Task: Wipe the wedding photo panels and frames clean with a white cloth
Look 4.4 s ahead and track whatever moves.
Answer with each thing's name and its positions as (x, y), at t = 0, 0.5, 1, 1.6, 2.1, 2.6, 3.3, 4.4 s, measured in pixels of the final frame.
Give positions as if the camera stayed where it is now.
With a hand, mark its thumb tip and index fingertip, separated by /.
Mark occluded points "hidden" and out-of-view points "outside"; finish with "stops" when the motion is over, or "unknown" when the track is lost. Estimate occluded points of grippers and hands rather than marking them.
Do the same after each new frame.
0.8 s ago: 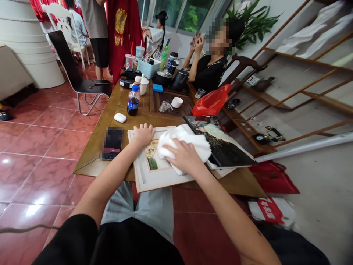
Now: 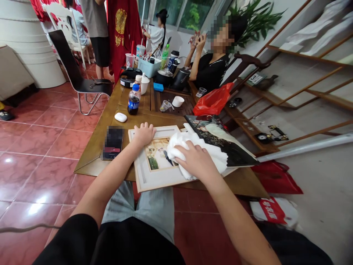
white cloth: (194, 153) (190, 172) (200, 181) (160, 165) (177, 144) (181, 151) (187, 153) (193, 177)
right hand: (176, 158)/(174, 150) (176, 174)/(170, 165) (185, 177)/(182, 170) (150, 183)/(142, 167) (162, 154)/(158, 143) (169, 161)/(164, 149) (173, 164)/(168, 151) (184, 184)/(176, 172)

